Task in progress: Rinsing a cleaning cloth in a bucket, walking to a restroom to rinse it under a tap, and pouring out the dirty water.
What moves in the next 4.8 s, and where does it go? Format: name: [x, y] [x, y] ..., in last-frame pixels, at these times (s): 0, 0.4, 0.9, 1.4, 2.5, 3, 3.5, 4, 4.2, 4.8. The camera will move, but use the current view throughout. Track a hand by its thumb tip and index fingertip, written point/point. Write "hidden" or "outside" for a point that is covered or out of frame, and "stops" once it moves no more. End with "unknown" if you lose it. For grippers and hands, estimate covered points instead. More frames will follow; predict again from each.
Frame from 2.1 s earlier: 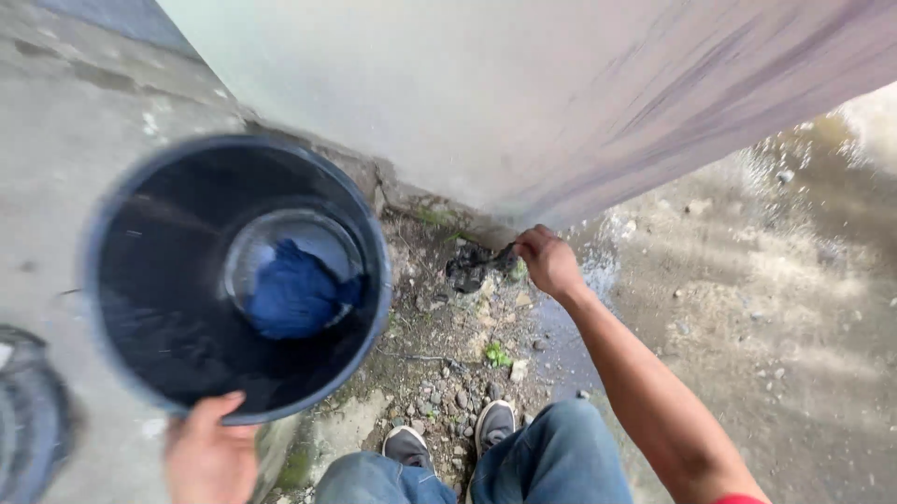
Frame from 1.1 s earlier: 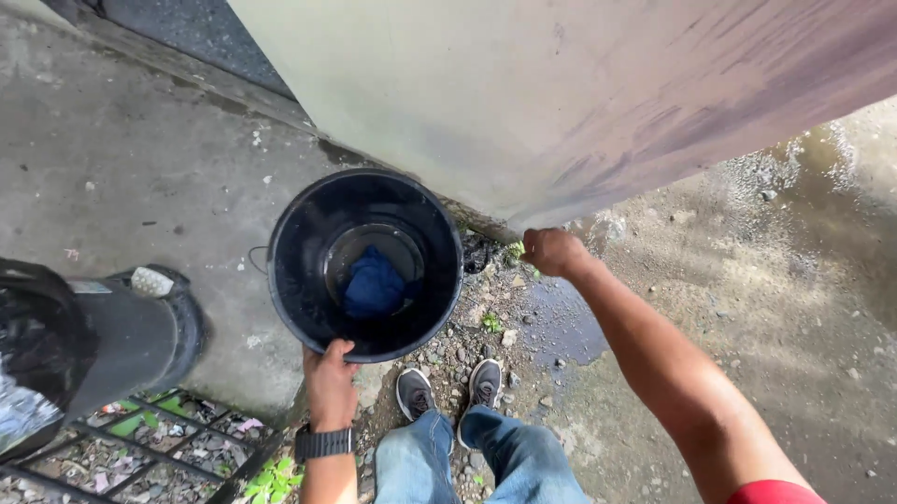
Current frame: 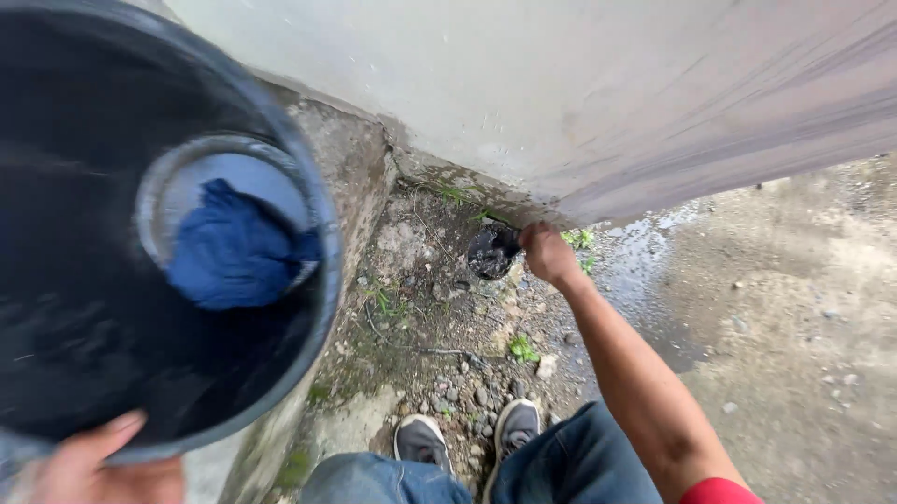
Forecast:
black plastic bucket: [147, 231] [220, 287] [193, 447] outside hidden hidden hidden hidden hidden hidden
large blue cleaning cloth: [234, 249] [281, 327] outside outside hidden hidden hidden hidden hidden hidden
small dark scrubbing rag: [514, 244] [588, 220] [682, 206] [819, 161] hidden hidden hidden hidden hidden hidden
left hand: [137, 420]/[174, 446] outside/[151, 464] outside outside unknown
right hand: [533, 235]/[522, 256] [622, 180]/[615, 191] [665, 196]/[682, 202] [789, 174]/[825, 76] unknown

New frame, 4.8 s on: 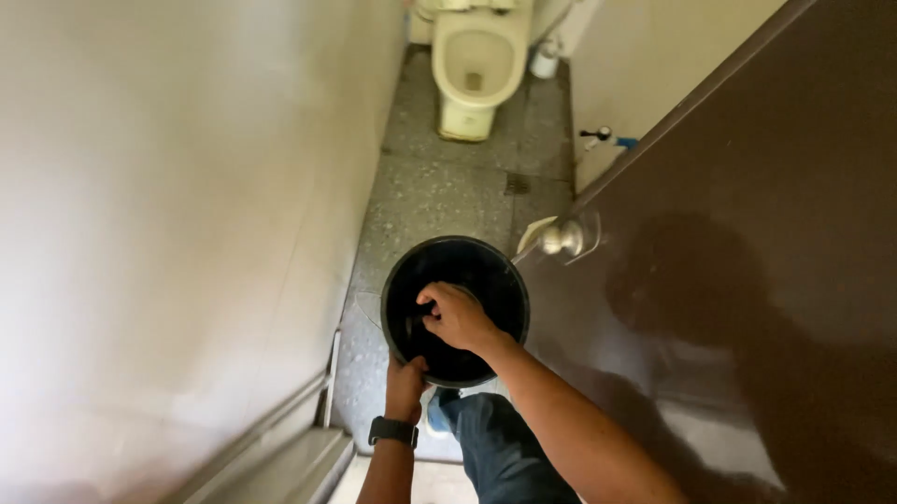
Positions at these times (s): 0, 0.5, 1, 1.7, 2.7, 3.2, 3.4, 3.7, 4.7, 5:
black plastic bucket: [454, 311] [479, 158] [510, 130] [545, 169] [549, 174] [557, 178] [558, 177] [560, 184] [554, 182] [550, 181]
large blue cleaning cloth: hidden hidden hidden hidden [535, 179] [540, 181] [542, 177] [545, 179] [558, 185] [554, 189]
small dark scrubbing rag: [425, 309] [456, 150] hidden hidden hidden hidden hidden hidden hidden hidden
black tap lever handle: [591, 134] [591, 134] [591, 134] [616, 129] [603, 138] stops
left hand: [424, 367]/[416, 345] [443, 195]/[438, 182] [476, 131]/[473, 124] [517, 170]/[516, 163] [520, 176]/[524, 168] [527, 180]/[529, 173] [530, 179]/[531, 172] [528, 182]/[534, 175] [529, 182]/[530, 173] [525, 174]/[530, 161]
right hand: [426, 319]/[420, 304] [452, 150]/[453, 145] [562, 117]/[566, 123] [586, 139]/[591, 145] [610, 156]/[607, 162] [584, 175]/[582, 174] [593, 172]/[591, 167] [539, 196]/[550, 194] [570, 179]/[576, 183] [572, 179]/[574, 183]

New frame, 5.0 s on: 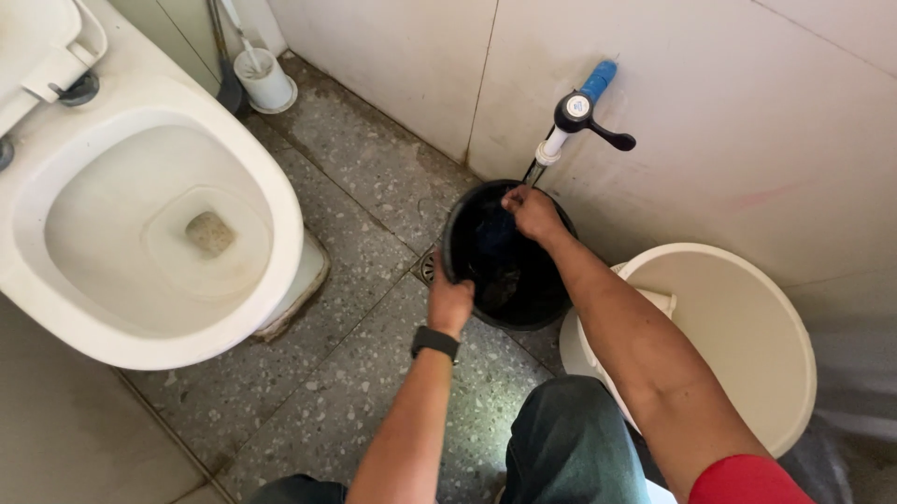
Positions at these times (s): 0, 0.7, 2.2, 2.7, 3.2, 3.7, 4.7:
black plastic bucket: [510, 253] [506, 268] [498, 224] stops
large blue cleaning cloth: [495, 235] [500, 250] [498, 222] [496, 225] [500, 219] [514, 214] [488, 217]
left hand: [466, 286]/[439, 252] [460, 297]/[453, 279] [460, 246]/[431, 225] [487, 217]/[485, 212] [496, 243]/[493, 191] [496, 184]/[501, 182] [477, 176]/[457, 185]
right hand: [502, 200]/[506, 200] [495, 209]/[500, 215] [498, 192]/[499, 189] [519, 196]/[519, 214] [503, 181]/[504, 190] [516, 185]/[518, 188] [494, 186]/[492, 193]

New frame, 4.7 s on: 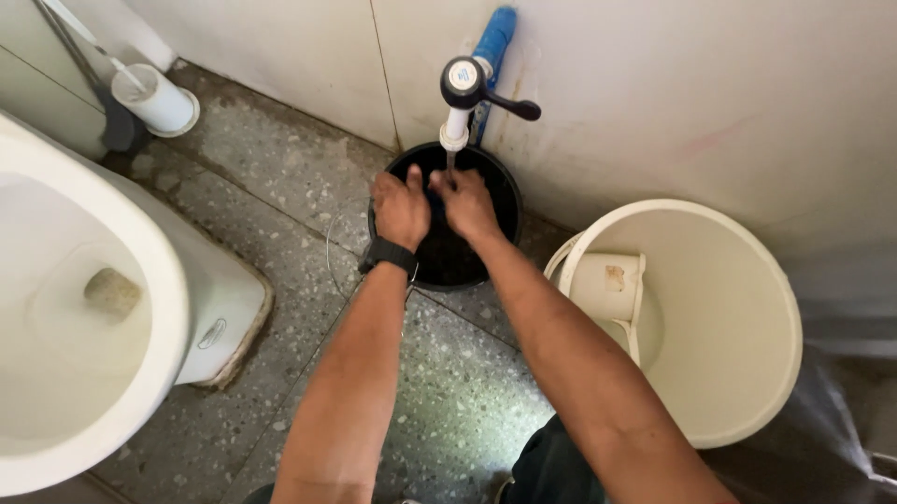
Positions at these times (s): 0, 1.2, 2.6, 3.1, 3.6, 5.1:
large blue cleaning cloth: [435, 207] [427, 176] [452, 183] [449, 188] [456, 188] [399, 165]
left hand: [412, 165]/[395, 178] [375, 149]/[367, 149] [418, 164]/[415, 165] [425, 160]/[434, 164] [436, 145]/[436, 161] [221, 22]/[190, 40]
right hand: [432, 173]/[434, 181] [454, 171]/[461, 150] [456, 150]/[456, 158] [434, 154]/[440, 149] [449, 151]/[447, 153] [424, 191]/[436, 181]

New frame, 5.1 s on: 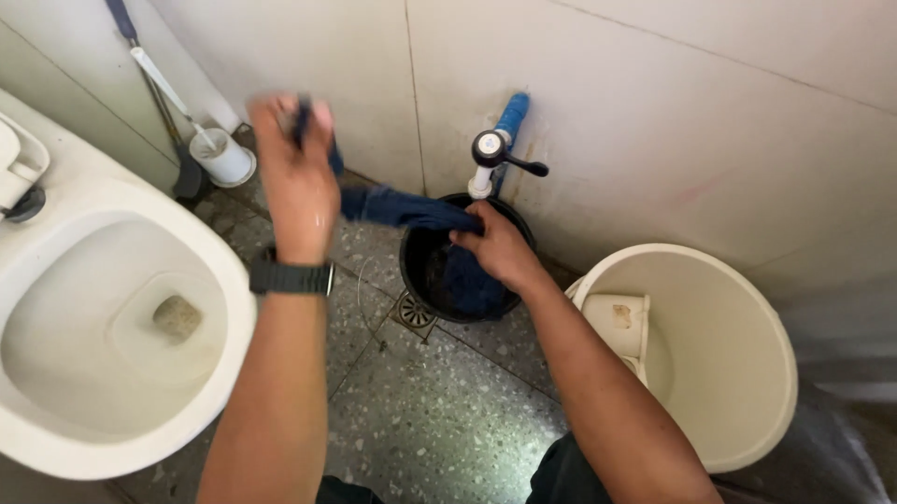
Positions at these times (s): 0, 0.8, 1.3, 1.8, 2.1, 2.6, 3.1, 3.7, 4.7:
large blue cleaning cloth: [428, 214] [476, 228] [477, 232] [509, 235] [575, 207] [518, 130] [529, 134] [512, 109] [512, 109]
left hand: [320, 110]/[299, 122] [457, 210]/[466, 209] [465, 203]/[468, 206] [529, 268]/[493, 221] [596, 253]/[559, 230] [492, 131]/[472, 127] [427, 242]/[439, 235] [462, 332]/[443, 302] [472, 343]/[442, 304]
right hand: [451, 235]/[461, 227] [486, 211]/[490, 193] [473, 200]/[470, 206] [515, 209]/[523, 202] [590, 157]/[595, 156] [493, 116]/[488, 101] [509, 97]/[503, 90] [459, 272]/[464, 268] [485, 287]/[481, 281]

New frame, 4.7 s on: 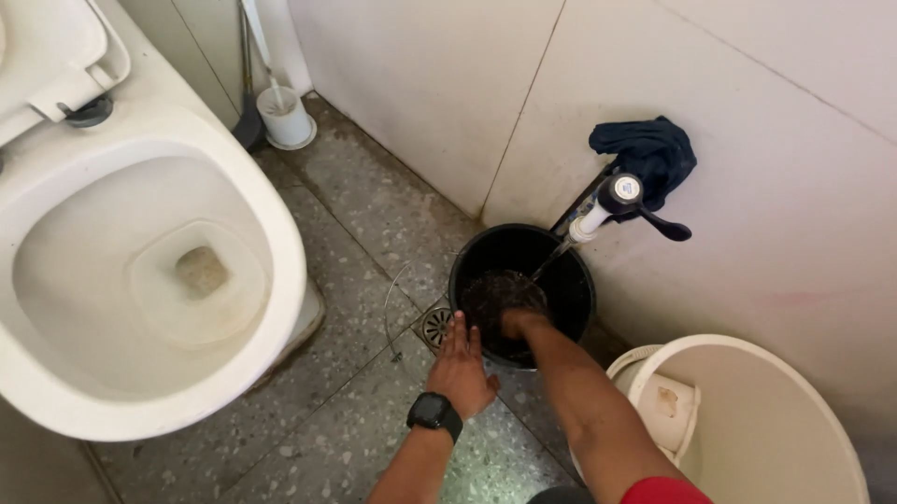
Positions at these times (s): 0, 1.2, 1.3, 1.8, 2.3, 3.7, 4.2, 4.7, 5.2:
large blue cleaning cloth: [649, 154] [649, 154] [649, 154] [649, 154] [649, 154] hidden [532, 308] [564, 309] [572, 297]
small dark scrubbing rag: hidden hidden hidden hidden [538, 272] [418, 341] [397, 363] hidden hidden
black tap lever handle: [664, 224] [653, 223] [654, 223] [611, 212] [584, 219] stops
left hand: [496, 379]/[474, 329] [648, 236]/[643, 210] [650, 236]/[632, 222] [596, 246]/[599, 228] [577, 209]/[560, 181] [424, 343]/[419, 344] [410, 363]/[406, 350] [546, 281]/[547, 263] [531, 243]/[528, 247]
right hand: [506, 319]/[502, 311] [537, 237]/[530, 252] [536, 237]/[529, 252] [548, 232]/[540, 250] [530, 268]/[535, 259] [484, 319]/[488, 303] [528, 260]/[543, 273] [597, 271]/[563, 289] [526, 275]/[542, 247]

